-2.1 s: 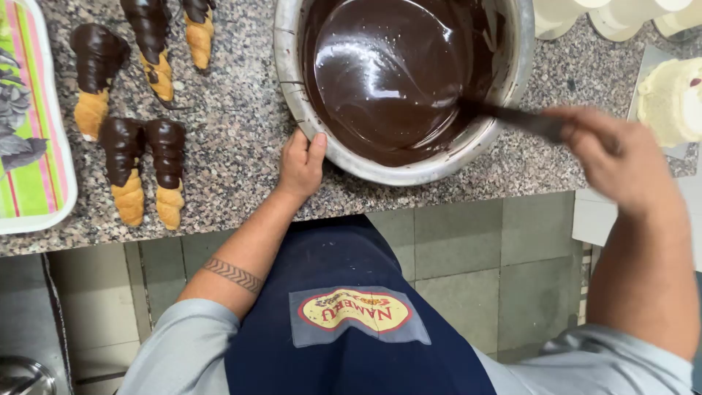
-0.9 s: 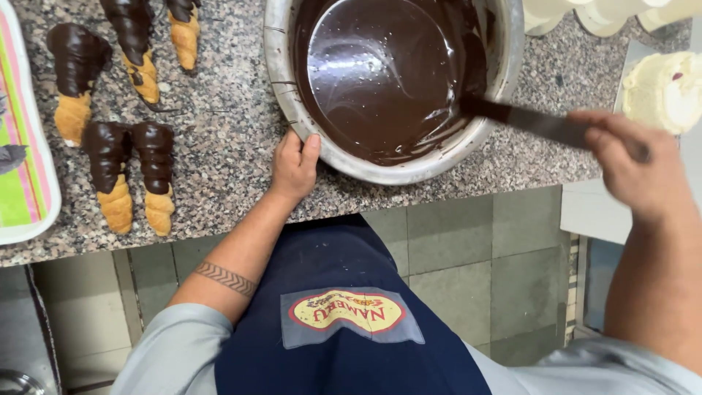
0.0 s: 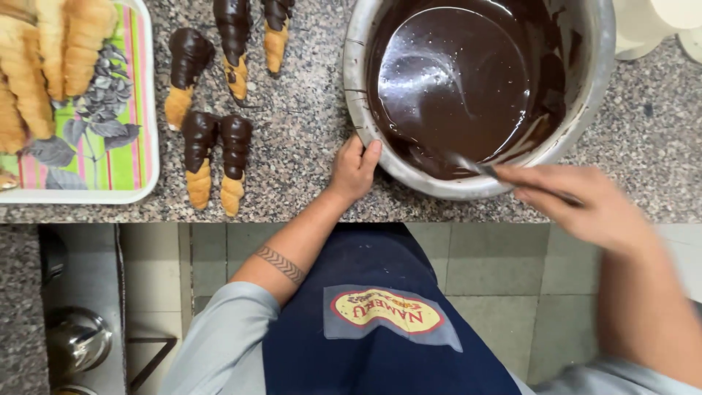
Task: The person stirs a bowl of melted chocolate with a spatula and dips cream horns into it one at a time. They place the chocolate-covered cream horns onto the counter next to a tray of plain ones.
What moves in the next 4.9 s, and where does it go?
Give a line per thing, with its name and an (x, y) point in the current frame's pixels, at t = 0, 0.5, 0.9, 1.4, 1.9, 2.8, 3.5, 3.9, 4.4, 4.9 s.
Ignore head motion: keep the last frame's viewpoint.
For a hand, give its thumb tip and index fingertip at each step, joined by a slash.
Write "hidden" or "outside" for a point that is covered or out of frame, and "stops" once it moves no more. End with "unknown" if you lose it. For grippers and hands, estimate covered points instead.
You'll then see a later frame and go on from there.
long metal spatula: (499, 176) (460, 137) (520, 49) (552, 38) (502, 46) (495, 65) (450, 94) (556, 137) (442, 96) (442, 94)
left hand: (377, 143)/(377, 134) (370, 144)/(371, 136) (371, 143)/(371, 139) (374, 142)/(375, 134) (376, 143)/(377, 134) (374, 142)/(377, 134) (373, 144)/(374, 134) (373, 146)/(373, 136) (362, 145)/(363, 133) (360, 145)/(364, 135)
right hand: (523, 200)/(504, 172) (494, 161)/(488, 135) (517, 86)/(530, 60) (560, 79)/(572, 55) (516, 86)/(522, 62) (500, 96)/(507, 71) (471, 127)/(472, 104) (571, 164)/(572, 137) (460, 131)/(460, 105) (476, 134)/(472, 111)

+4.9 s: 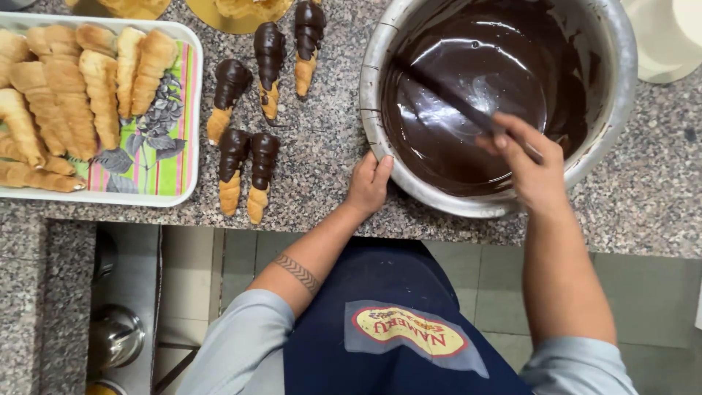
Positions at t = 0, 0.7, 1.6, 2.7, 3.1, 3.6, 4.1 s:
long metal spatula: (466, 110) (507, 182) (501, 150) (459, 158) (486, 186) (477, 179) (460, 170)
right hand: (500, 147)/(496, 126) (530, 194)/(509, 170) (507, 170)/(500, 147) (480, 199)/(463, 174) (509, 221)/(491, 204) (481, 217)/(472, 195) (477, 205)/(461, 183)

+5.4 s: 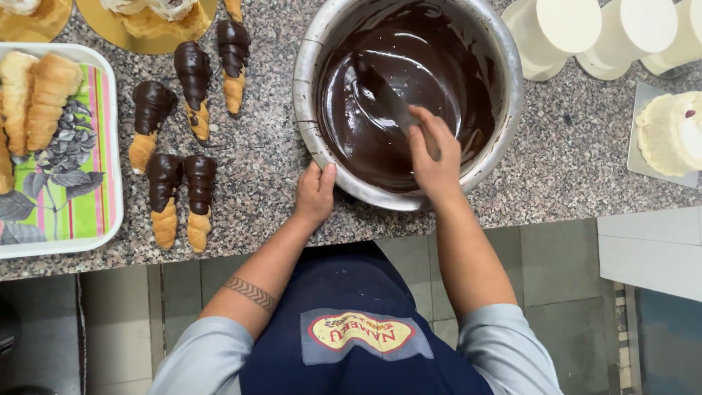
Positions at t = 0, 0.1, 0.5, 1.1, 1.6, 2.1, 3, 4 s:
long metal spatula: (399, 112) (423, 106) (443, 133) (474, 156) (498, 143) (471, 134) (435, 149) (457, 92)
right hand: (413, 128)/(412, 109) (444, 126)/(444, 110) (466, 125)/(454, 121) (494, 143)/(483, 139) (513, 140)/(505, 132) (475, 146)/(471, 135) (453, 154)/(447, 142) (467, 110)/(466, 93)

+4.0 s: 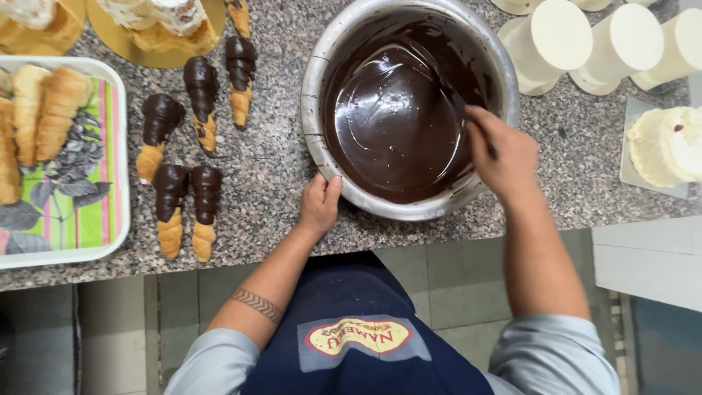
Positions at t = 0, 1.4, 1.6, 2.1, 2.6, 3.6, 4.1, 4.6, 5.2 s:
long metal spatula: (458, 108) (516, 102) (524, 166) (544, 124) (552, 136) (537, 114) (462, 188) (470, 120) (407, 156)
left hand: (337, 177)/(337, 171) (332, 175)/(333, 165) (335, 176)/(336, 167) (335, 176)/(335, 167) (333, 175)/(335, 166) (330, 175)/(331, 164) (332, 173)/(332, 165) (327, 173)/(328, 168) (340, 180)/(365, 200)
right hand: (469, 125)/(467, 108) (531, 120)/(527, 103) (538, 172)/(525, 154) (560, 141)/(558, 119) (566, 154)/(558, 133) (551, 128)/(549, 110) (467, 199)/(460, 179) (474, 139)/(476, 123) (407, 188)/(406, 166)

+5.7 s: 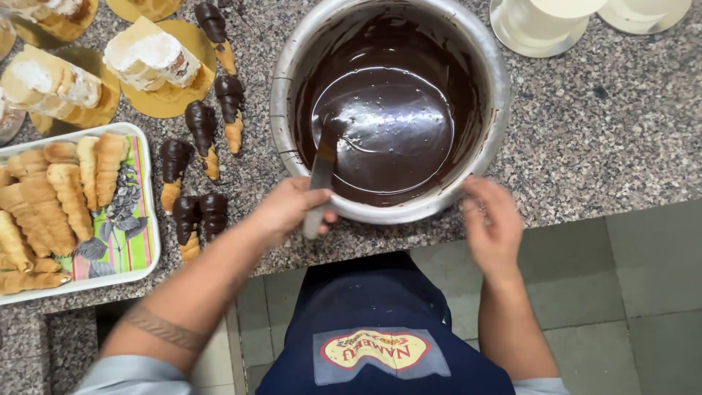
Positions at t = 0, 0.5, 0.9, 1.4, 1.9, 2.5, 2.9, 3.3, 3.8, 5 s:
long metal spatula: (322, 176) (330, 102) (358, 144) (357, 136) (342, 127) (371, 122) (361, 108) (371, 102) (394, 130) (380, 110)
left hand: (328, 191)/(334, 192) (317, 142)/(314, 98) (340, 153)/(342, 146) (321, 158)/(345, 127) (315, 150)/(337, 119) (359, 145)/(377, 114) (349, 135)/(366, 107) (358, 132)/(374, 100) (381, 147)/(397, 126) (366, 134)/(384, 101)
right hand: (468, 201)/(468, 186) (482, 187)/(491, 171) (478, 184)/(489, 169) (477, 185)/(484, 171) (476, 187)/(467, 171) (445, 196)/(466, 160) (445, 197)/(468, 160) (446, 195)/(469, 159) (451, 196)/(472, 161) (450, 191)/(468, 161)

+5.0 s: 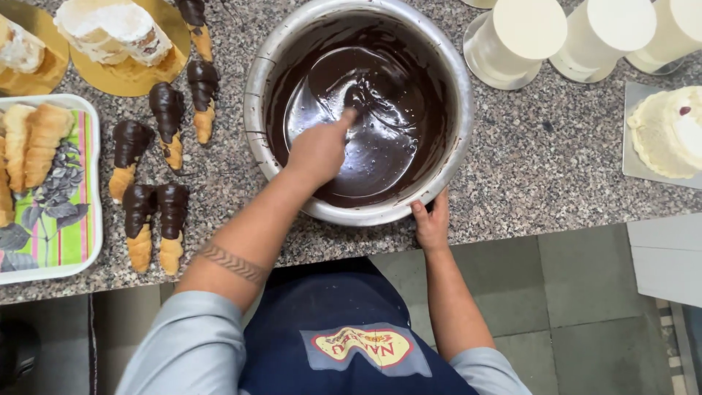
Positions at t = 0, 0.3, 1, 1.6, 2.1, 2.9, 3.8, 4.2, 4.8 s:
long metal spatula: (349, 116) (316, 102) (331, 165) (316, 143) (311, 112) (297, 116) (317, 107) (309, 104) (332, 155)
left hand: (333, 139)/(353, 107) (310, 131)/(317, 96) (309, 164)/(329, 154) (293, 148)/(308, 143) (302, 129)/(309, 114) (280, 128)/(288, 120) (309, 122)/(313, 107) (301, 130)/(306, 118) (318, 160)/(322, 150)

